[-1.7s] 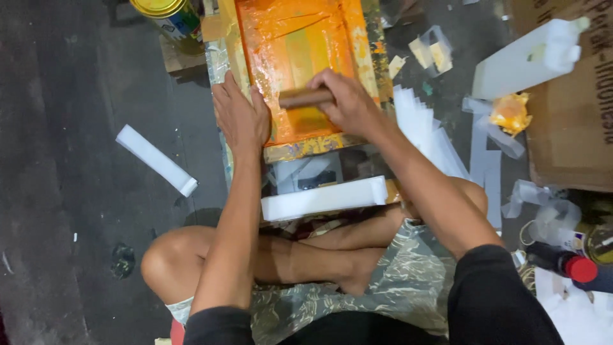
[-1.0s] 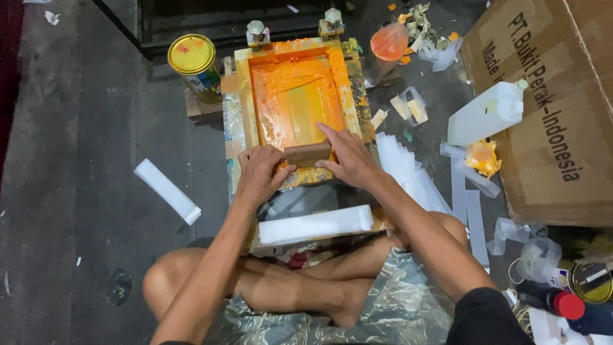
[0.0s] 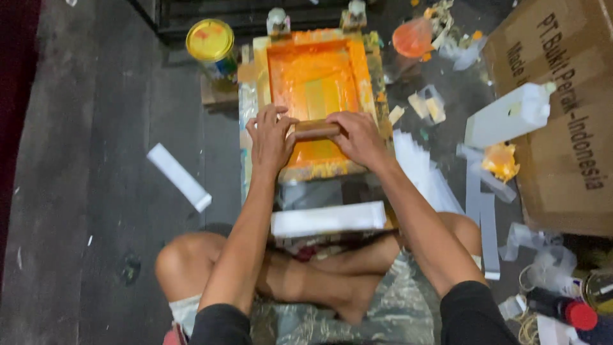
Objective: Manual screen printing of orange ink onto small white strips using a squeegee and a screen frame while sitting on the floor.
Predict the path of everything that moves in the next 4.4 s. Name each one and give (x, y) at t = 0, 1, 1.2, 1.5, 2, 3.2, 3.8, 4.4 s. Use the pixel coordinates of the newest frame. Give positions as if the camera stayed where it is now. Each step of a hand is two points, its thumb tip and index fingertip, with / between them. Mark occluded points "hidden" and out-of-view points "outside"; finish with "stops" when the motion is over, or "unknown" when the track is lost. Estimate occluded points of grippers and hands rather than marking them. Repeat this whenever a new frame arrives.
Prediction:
wooden squeegee: (316, 129) (316, 131) (315, 112) (315, 89) (316, 116) (318, 133) stops
left hand: (295, 136)/(296, 126) (303, 147)/(295, 145) (301, 127)/(294, 125) (291, 96)/(291, 87) (295, 121)/(297, 108) (305, 150)/(297, 142) stops
right hand: (329, 133)/(328, 126) (332, 146)/(336, 119) (331, 127)/(335, 102) (330, 93)/(332, 80) (339, 118)/(326, 105) (337, 152)/(335, 120) (338, 148)/(340, 116) (336, 144)/(341, 113)

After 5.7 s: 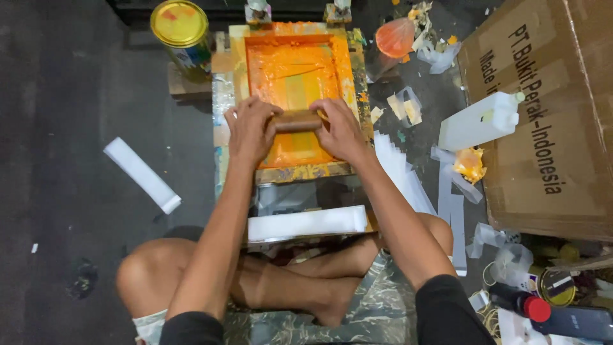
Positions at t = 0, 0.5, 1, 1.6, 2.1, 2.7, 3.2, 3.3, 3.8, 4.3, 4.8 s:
wooden squeegee: (296, 121) (306, 152) (301, 141) (297, 92) (296, 105) (302, 138) (299, 126) (299, 122) (294, 99) (297, 112) (300, 140)
left hand: (275, 124)/(282, 115) (283, 155)/(287, 147) (286, 158)/(279, 149) (282, 106)/(276, 98) (273, 108)/(278, 95) (283, 152)/(279, 141) (287, 146)/(275, 136) (286, 140)/(275, 131) (286, 113)/(273, 105) (275, 115)/(279, 106) (278, 143)/(283, 134)
right hand: (318, 122)/(311, 110) (329, 160)/(321, 137) (319, 155)/(320, 129) (314, 106)/(317, 83) (317, 106)/(308, 95) (318, 151)/(318, 131) (319, 143)/(319, 107) (318, 140)/(319, 106) (313, 114)/(314, 83) (315, 114)/(310, 105) (322, 147)/(317, 135)

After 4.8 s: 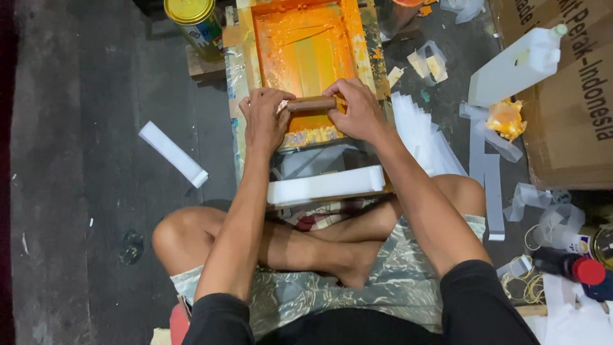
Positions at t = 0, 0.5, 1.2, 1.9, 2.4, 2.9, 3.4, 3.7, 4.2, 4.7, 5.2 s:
wooden squeegee: (311, 104) (312, 107) (312, 100) (311, 62) (314, 80) (317, 112) (319, 112) (317, 104) (317, 79) (319, 70) (320, 75)
left hand: (289, 110)/(294, 100) (297, 121)/(291, 110) (300, 119)/(290, 111) (303, 77)/(288, 68) (291, 86)/(294, 76) (296, 120)/(300, 105) (303, 124)/(297, 105) (306, 116)/(294, 103) (312, 99)/(291, 83) (303, 68)/(300, 63) (300, 82)/(302, 71)
right hand: (333, 110)/(328, 98) (336, 119)/(329, 96) (331, 117)/(330, 77) (332, 78)/(329, 47) (334, 80)/(329, 68) (342, 118)/(333, 100) (343, 120)/(337, 91) (341, 115)/(341, 78) (337, 92)/(335, 54) (334, 72)/(326, 61) (335, 80)/(326, 68)

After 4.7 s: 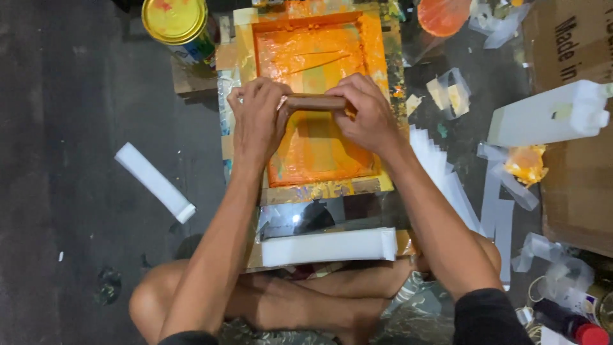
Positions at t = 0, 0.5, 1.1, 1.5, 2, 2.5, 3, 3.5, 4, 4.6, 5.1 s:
wooden squeegee: (315, 103) (316, 107) (314, 132) (316, 145) (316, 148) (316, 150) (317, 149) (316, 150) (314, 135) (319, 109) (320, 129)
left hand: (296, 99)/(292, 93) (292, 112)/(295, 101) (287, 142)/(292, 122) (290, 152)/(294, 136) (290, 154)/(295, 140) (291, 155)/(294, 143) (294, 155)/(295, 143) (301, 160)/(289, 158) (299, 155)/(283, 148) (300, 126)/(290, 120) (296, 133)/(294, 122)
right hand: (333, 105)/(324, 95) (333, 113)/(324, 101) (338, 143)/(323, 131) (339, 154)/(326, 143) (338, 156)/(328, 146) (336, 159)/(330, 149) (338, 159)/(332, 151) (342, 158)/(340, 156) (332, 155)/(333, 114) (335, 125)/(338, 96) (341, 136)/(342, 122)

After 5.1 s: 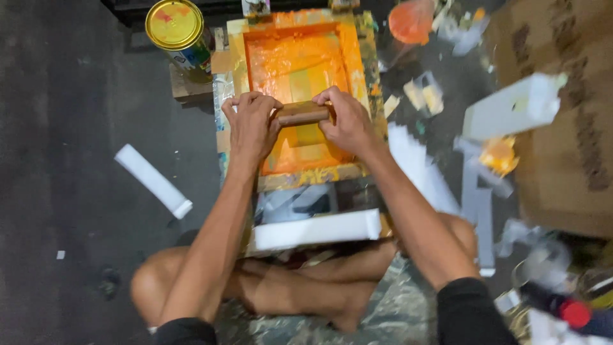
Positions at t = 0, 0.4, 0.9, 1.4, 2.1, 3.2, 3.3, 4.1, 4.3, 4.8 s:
wooden squeegee: (304, 114) (301, 128) (307, 129) (304, 116) (304, 121) (363, 106) (360, 106) (363, 109) (353, 121) (353, 121)
orange-inked wooden screen frame: (302, 99) (302, 99) (302, 99) (302, 99) (302, 99) (299, 98) (297, 95) (301, 95) (300, 94) (299, 64)
left hand: (283, 119)/(280, 108) (276, 136)/(279, 127) (281, 143)/(280, 137) (287, 137)/(275, 129) (282, 124)/(282, 116) (253, 141)/(245, 111) (253, 140)/(246, 111) (280, 173)/(241, 124) (274, 166)/(238, 123) (257, 107)/(190, 71)
right hand: (323, 120)/(323, 106) (324, 140)/(318, 123) (328, 142)/(316, 126) (316, 133)/(318, 99) (314, 120)/(309, 117) (359, 130)/(366, 146) (355, 130)/(363, 144) (361, 152)/(365, 146) (330, 185)/(329, 186) (313, 183)/(311, 167)

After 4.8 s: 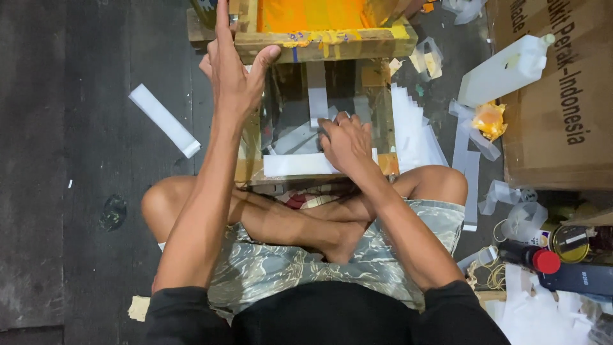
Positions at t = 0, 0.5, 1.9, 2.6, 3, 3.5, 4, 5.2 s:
orange-inked wooden screen frame: (321, 11) (322, 10) (313, 47) stops
small white strip: (317, 93) (313, 98) (128, 97) (167, 122) (166, 123) (161, 117) stops
left hand: (280, 48)/(225, 3) (282, 51)/(227, 5) (132, 113)/(145, 119) (176, 133)/(170, 136) (167, 135)/(158, 137) (190, 113)/(191, 106) (306, 154)/(305, 138) (307, 143)/(304, 148)
right hand: (324, 136)/(323, 122) (327, 137)/(329, 132) (160, 119)/(145, 110) (189, 135)/(186, 131) (186, 130)/(186, 131) (233, 116)/(224, 109) (327, 152)/(329, 135) (328, 146)/(330, 147)

